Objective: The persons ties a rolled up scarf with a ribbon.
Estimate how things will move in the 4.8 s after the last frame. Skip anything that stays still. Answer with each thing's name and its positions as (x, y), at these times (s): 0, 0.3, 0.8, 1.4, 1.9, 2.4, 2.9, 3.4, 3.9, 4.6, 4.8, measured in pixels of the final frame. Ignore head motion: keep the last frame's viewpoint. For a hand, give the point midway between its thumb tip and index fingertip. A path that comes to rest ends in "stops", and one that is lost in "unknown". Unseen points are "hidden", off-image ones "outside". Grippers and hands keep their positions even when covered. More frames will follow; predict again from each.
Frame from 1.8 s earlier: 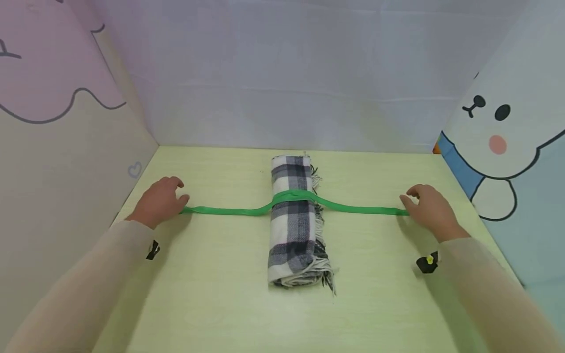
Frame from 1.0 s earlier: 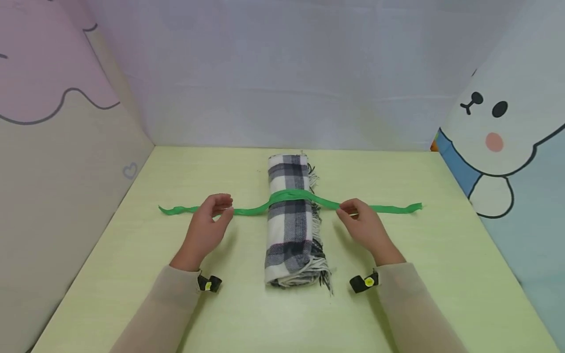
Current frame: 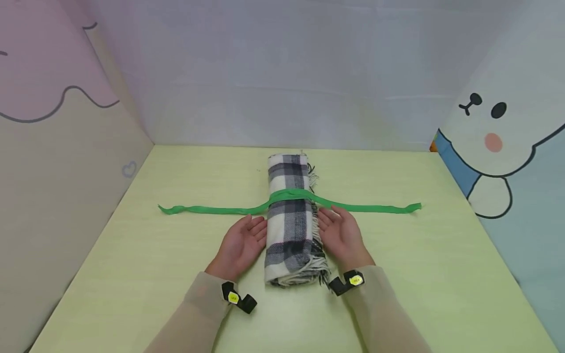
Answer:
left hand: (255, 217) (256, 213) (248, 198) (253, 185) (252, 185) (255, 180) (248, 179) (263, 172) (287, 171) (293, 164) (292, 163)
right hand: (327, 208) (327, 202) (329, 194) (332, 186) (334, 184) (330, 179) (330, 178) (315, 174) (301, 173) (289, 168) (286, 168)

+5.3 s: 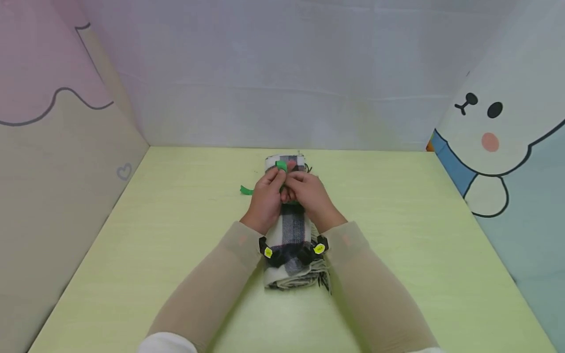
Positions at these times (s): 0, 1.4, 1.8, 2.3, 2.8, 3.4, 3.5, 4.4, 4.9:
left hand: (288, 166) (289, 173) (288, 173) (286, 173) (285, 170) (284, 172) (285, 172) (276, 172) (255, 170)
right hand: (280, 178) (290, 178) (289, 174) (290, 185) (292, 183) (288, 183) (290, 179) (327, 173) (352, 175)

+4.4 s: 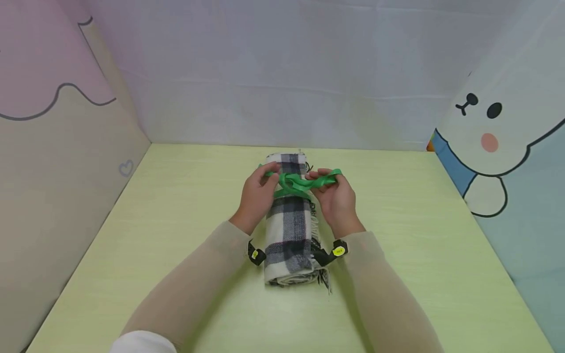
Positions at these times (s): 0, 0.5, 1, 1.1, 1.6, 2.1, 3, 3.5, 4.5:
left hand: (276, 168) (256, 166) (234, 168) (229, 167) (209, 171) (199, 180) (173, 179) (173, 182) (175, 186)
right hand: (326, 170) (351, 172) (365, 175) (369, 176) (377, 178) (386, 180) (401, 179) (393, 180) (401, 181)

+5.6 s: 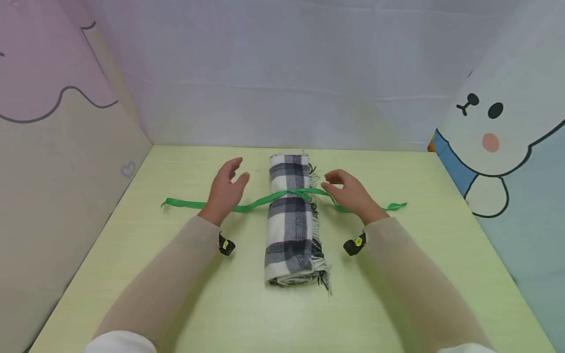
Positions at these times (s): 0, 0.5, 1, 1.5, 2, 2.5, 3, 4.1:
left hand: (242, 165) (277, 192) (275, 197) (253, 201) (233, 203) (219, 203) (202, 200) (172, 205)
right hand: (322, 180) (304, 190) (305, 193) (327, 194) (348, 197) (362, 206) (379, 205) (404, 210)

